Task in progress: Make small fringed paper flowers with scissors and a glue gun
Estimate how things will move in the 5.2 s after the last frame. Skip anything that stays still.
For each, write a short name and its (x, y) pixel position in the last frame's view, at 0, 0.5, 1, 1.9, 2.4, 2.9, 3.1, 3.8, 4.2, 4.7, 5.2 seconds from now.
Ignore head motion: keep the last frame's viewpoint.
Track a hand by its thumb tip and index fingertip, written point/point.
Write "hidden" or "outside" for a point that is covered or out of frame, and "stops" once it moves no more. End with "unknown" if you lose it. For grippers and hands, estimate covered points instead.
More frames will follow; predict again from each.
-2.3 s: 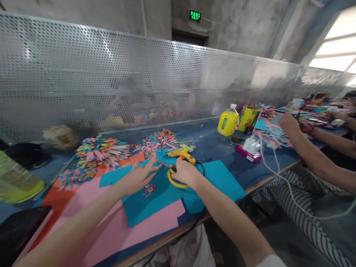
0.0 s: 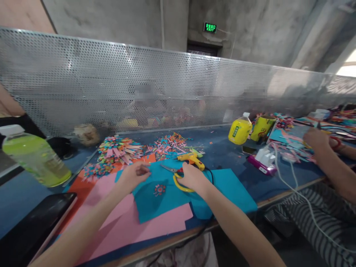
yellow-handled scissors: (177, 175) (175, 167) (178, 165) (173, 171) (170, 175) stops
teal paper strip: (151, 168) (149, 165) (150, 166) (139, 164) (137, 158) stops
left hand: (152, 172)/(152, 168) (148, 168)/(148, 169) (151, 171)/(149, 171) (145, 166)/(141, 167) (144, 163)/(136, 162) stops
right hand: (179, 177)/(184, 172) (174, 168)/(178, 165) (176, 167)/(183, 162) unknown

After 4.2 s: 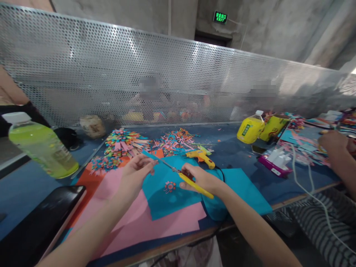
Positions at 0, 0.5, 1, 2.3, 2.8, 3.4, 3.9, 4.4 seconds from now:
teal paper strip: (150, 156) (149, 156) (149, 156) (152, 157) (154, 158) (154, 158) (156, 160) (158, 162)
left hand: (157, 161)/(149, 161) (157, 162)/(149, 160) (158, 161)/(148, 159) (159, 162)/(149, 156) (160, 162)/(152, 154) (161, 163)/(152, 150) (162, 165)/(154, 151) (164, 166)/(156, 152)

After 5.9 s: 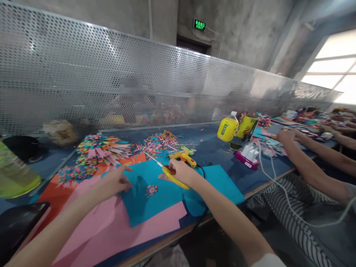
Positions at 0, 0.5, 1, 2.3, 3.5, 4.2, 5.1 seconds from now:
teal paper strip: hidden hidden hidden hidden hidden (134, 149) (141, 160)
left hand: (133, 182)/(133, 171) (140, 180)/(143, 168) (142, 155)/(145, 151) (134, 178)/(133, 164) (161, 185)/(153, 161) (131, 158)/(121, 148) (141, 164)/(133, 151)
right hand: (162, 179)/(170, 170) (162, 177)/(171, 169) (167, 173)/(176, 167) (169, 174)/(173, 163) (161, 174)/(167, 162) (164, 171)/(170, 162) (160, 181)/(168, 172)

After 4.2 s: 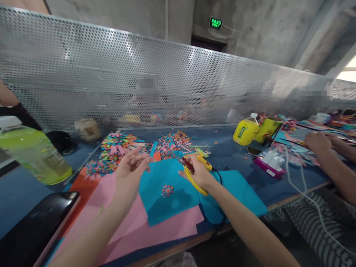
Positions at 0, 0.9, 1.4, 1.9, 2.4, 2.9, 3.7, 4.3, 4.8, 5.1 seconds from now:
yellow-handled scissors: (188, 169) (184, 178) (184, 179) (184, 177) (188, 177) (187, 180) (187, 183) stops
teal paper strip: (154, 150) (160, 161) (161, 163) (160, 164) (161, 166) (165, 172) (172, 178) (172, 179) (172, 180) (169, 176)
left hand: (151, 159)/(142, 148) (160, 165)/(152, 152) (160, 166)/(151, 156) (158, 165)/(150, 157) (160, 167)/(155, 156) (167, 170)/(159, 160) (169, 180)/(166, 165) (173, 180)/(167, 165) (173, 179)/(167, 165) (170, 176)/(163, 165)
right hand: (181, 174)/(187, 165) (178, 183)/(185, 174) (176, 184)/(184, 176) (179, 181)/(187, 173) (186, 179)/(192, 168) (186, 174)/(191, 170) (177, 179)/(176, 179) (175, 178)/(177, 178) (176, 179)/(177, 180) (183, 180)/(182, 176)

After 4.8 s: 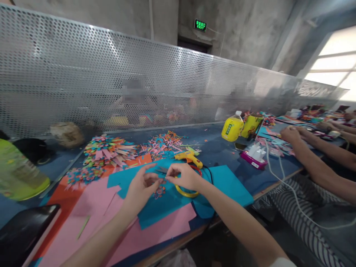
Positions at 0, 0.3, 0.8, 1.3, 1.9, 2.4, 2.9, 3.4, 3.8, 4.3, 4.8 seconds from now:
yellow-handled scissors: (179, 182) (179, 182) (176, 178) (180, 172) (177, 178) stops
teal paper strip: (162, 179) (159, 177) (156, 173) (147, 166) (147, 165) (147, 166) (148, 167) stops
left hand: (163, 179)/(157, 165) (161, 176)/(153, 165) (157, 172)/(154, 165) (149, 168)/(145, 163) (151, 168)/(143, 161) (152, 169)/(146, 161) stops
right hand: (167, 179)/(168, 179) (174, 179)/(173, 175) (185, 183)/(186, 171) (183, 180)/(185, 175) (173, 186)/(181, 183) (174, 188)/(181, 186) (175, 189)/(183, 187) (176, 189)/(182, 188) (176, 189)/(185, 188) (176, 190)/(188, 187) (174, 190)/(187, 186)

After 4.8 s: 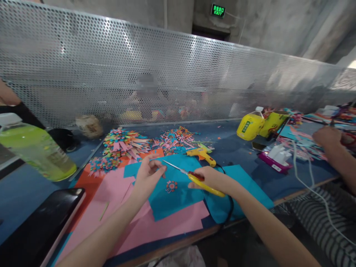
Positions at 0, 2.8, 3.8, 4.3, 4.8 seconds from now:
teal paper strip: (164, 164) (165, 155) stops
left hand: (167, 166)/(161, 157) (169, 158)/(159, 146) stops

